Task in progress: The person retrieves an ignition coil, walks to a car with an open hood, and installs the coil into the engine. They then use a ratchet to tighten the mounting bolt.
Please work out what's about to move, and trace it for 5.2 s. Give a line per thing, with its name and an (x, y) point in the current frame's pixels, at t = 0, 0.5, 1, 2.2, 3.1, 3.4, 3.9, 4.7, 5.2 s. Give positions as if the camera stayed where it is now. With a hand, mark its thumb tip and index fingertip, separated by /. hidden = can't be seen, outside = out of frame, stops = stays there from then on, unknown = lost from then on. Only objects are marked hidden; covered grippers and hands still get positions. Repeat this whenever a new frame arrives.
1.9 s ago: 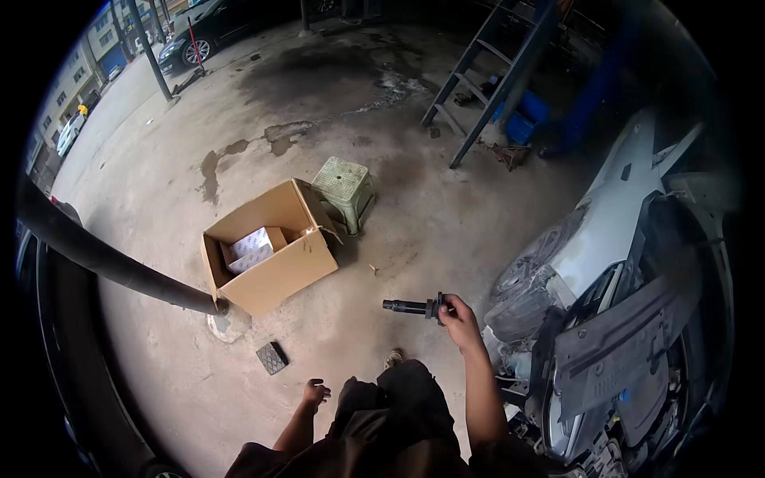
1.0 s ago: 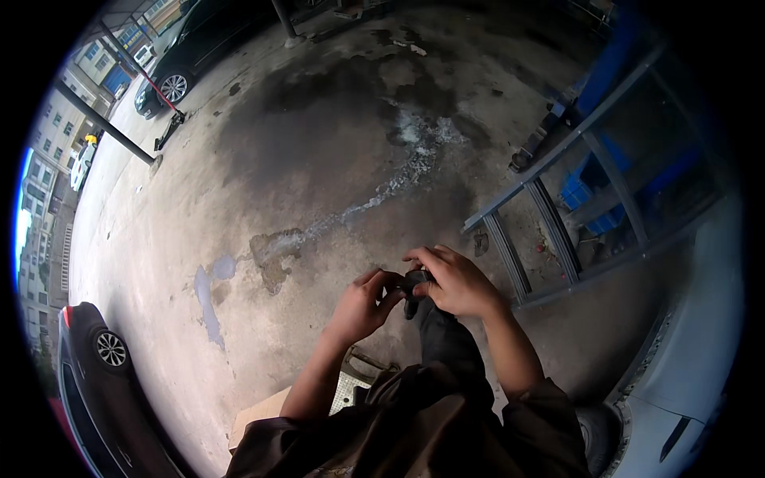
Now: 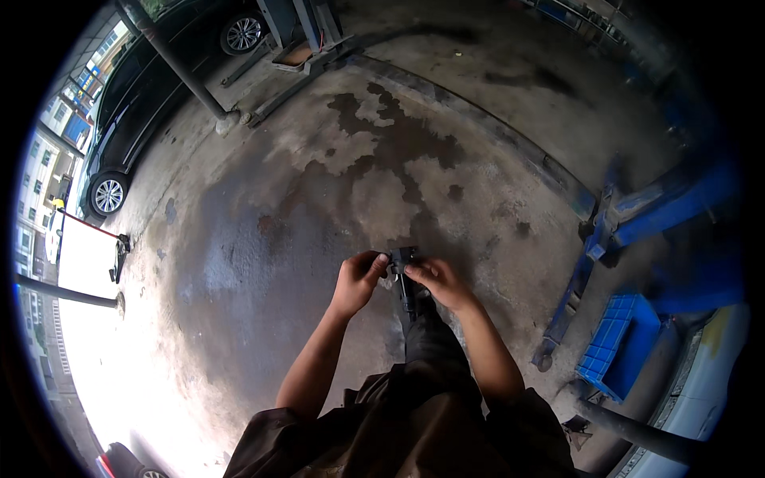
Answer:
black ignition coil: (405, 277) (384, 51) (403, 1) outside outside outside outside outside outside
left hand: (385, 257)/(386, 266) (374, 40)/(376, 50) outside/(399, 5) outside outside outside outside outside outside
right hand: (408, 271)/(402, 272) (387, 43)/(385, 51) outside/(404, 3) outside outside outside outside outside outside

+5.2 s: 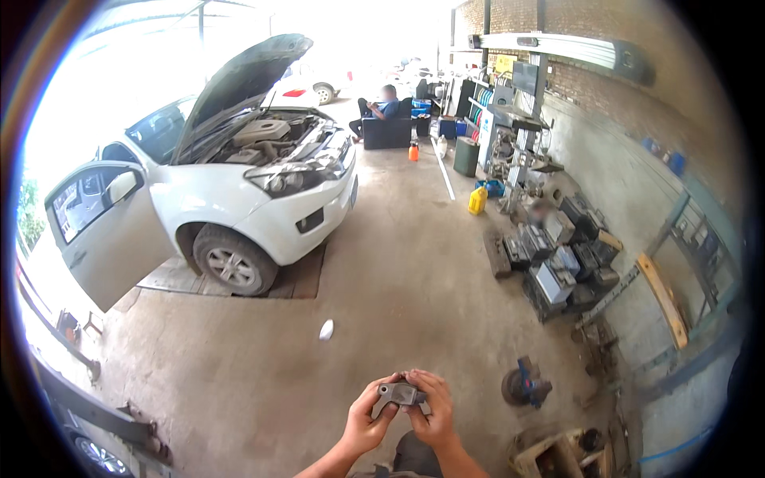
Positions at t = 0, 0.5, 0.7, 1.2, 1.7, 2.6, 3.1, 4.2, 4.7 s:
black ignition coil: (402, 396) (404, 189) (397, 158) (387, 125) (380, 113) (372, 102) (369, 102) (369, 102) (374, 99)
left hand: (400, 404)/(400, 377) (401, 174)/(400, 173) (395, 145)/(393, 145) (385, 115)/(385, 117) (380, 105)/(379, 108) (371, 95)/(370, 98) (369, 96)/(368, 98) stops
right hand: (403, 400)/(413, 375) (406, 176)/(411, 176) (399, 145)/(403, 146) (389, 115)/(390, 117) (381, 105)/(382, 107) (372, 96)/(373, 98) (370, 97)/(371, 99) (370, 97)/(370, 99) (377, 100)/(373, 102)

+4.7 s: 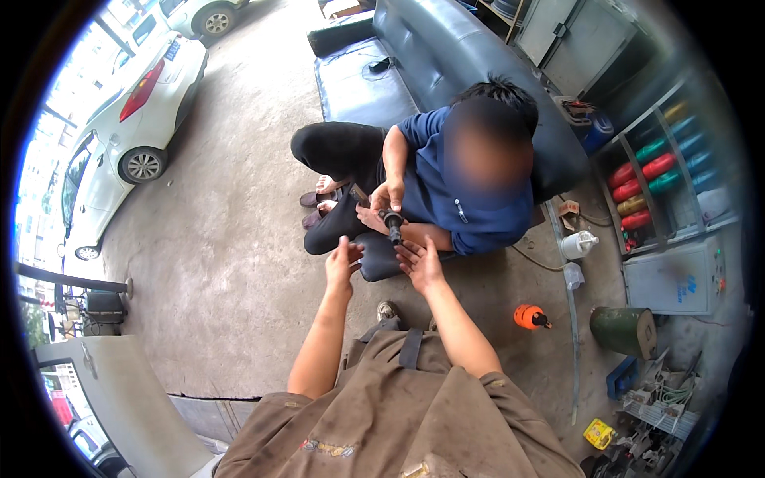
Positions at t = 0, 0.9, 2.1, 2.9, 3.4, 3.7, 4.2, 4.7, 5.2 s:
left hand: (344, 240)/(354, 247) (365, 356)/(364, 363) (378, 404)/(379, 412) (407, 424)/(410, 429) (412, 404)/(415, 407) (433, 404)/(435, 410) (466, 393)/(464, 396) (463, 368)/(464, 371) (483, 349)/(487, 349)
right hand: (422, 236)/(402, 244) (482, 363)/(483, 369) (476, 345)/(479, 355) (499, 352)/(498, 358) (541, 405)/(543, 401) (544, 395)/(546, 392) (567, 355)/(570, 359) (565, 276)/(563, 278) (568, 125)/(566, 127)

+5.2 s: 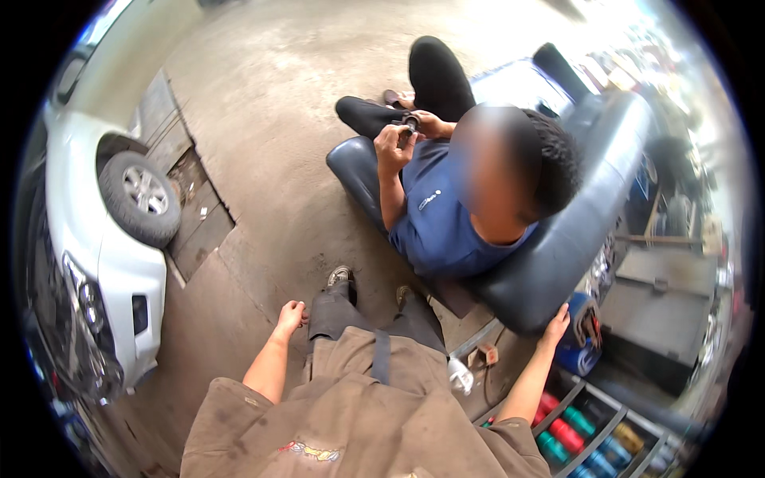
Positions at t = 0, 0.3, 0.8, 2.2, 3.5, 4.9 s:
left hand: (302, 301)/(305, 306) (340, 343)/(341, 347) (374, 378)/(372, 381) (404, 416)/(408, 415) (403, 416)/(407, 415) (339, 350)/(343, 350)
right hand: (563, 304)/(560, 306) (565, 244)/(568, 252) (576, 239)/(579, 244) (514, 355)/(510, 357) (522, 365)/(520, 359) (434, 215)/(424, 201)

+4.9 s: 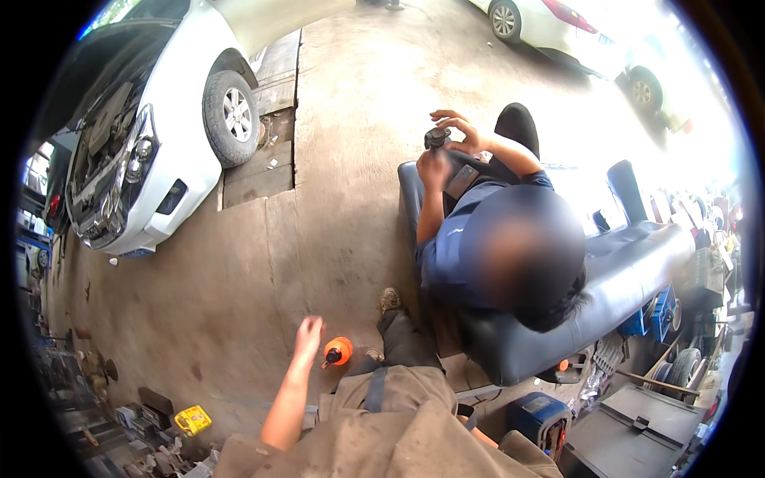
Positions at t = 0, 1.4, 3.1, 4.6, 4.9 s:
black ignition coil: (436, 140) (432, 132) (70, 300) (34, 295) (36, 291)
left hand: (322, 320)/(325, 323) (432, 154)/(422, 144) (83, 309)/(88, 301) (38, 299)/(39, 301) (39, 293)/(40, 295)
right hand: (469, 222)/(467, 205) (460, 145)/(446, 125) (159, 266)/(164, 268) (71, 273)/(72, 272) (70, 272)/(72, 272)

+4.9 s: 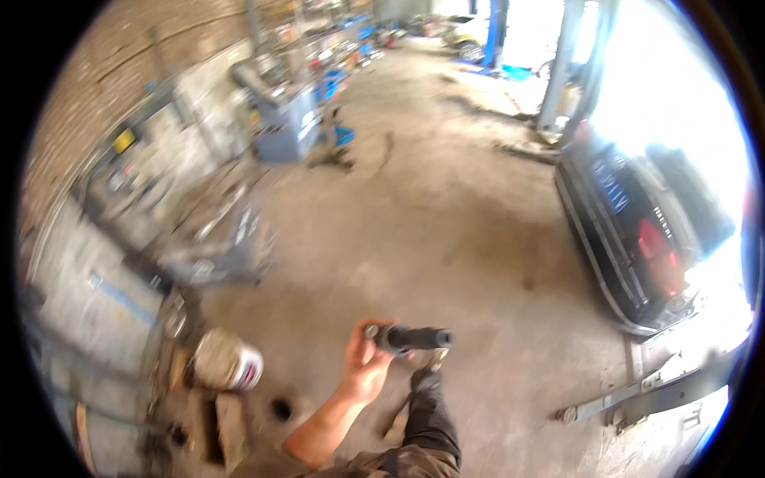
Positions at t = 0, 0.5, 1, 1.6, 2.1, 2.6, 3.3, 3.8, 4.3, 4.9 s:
black ignition coil: (409, 339) (407, 168) (425, 79) (446, 56) (478, 51) (496, 54) (526, 57) (544, 59) (554, 61) (560, 60)
left hand: (389, 351)/(383, 323) (409, 173)/(413, 176) (426, 82)/(429, 81) (443, 57)/(446, 57) (475, 51)/(477, 53) (495, 53)/(495, 54) (525, 56)/(525, 57) (543, 58)/(544, 59) (553, 61)/(554, 62) (559, 60)/(560, 60)
right hand: (470, 455)/(468, 459) (500, 178)/(499, 184) (489, 162)/(487, 167) (484, 96)/(482, 97) (489, 90)/(488, 92) (504, 78)/(502, 78) (540, 74)/(539, 75) (550, 77)/(550, 78) (566, 80)/(566, 81) (566, 79)/(566, 80)

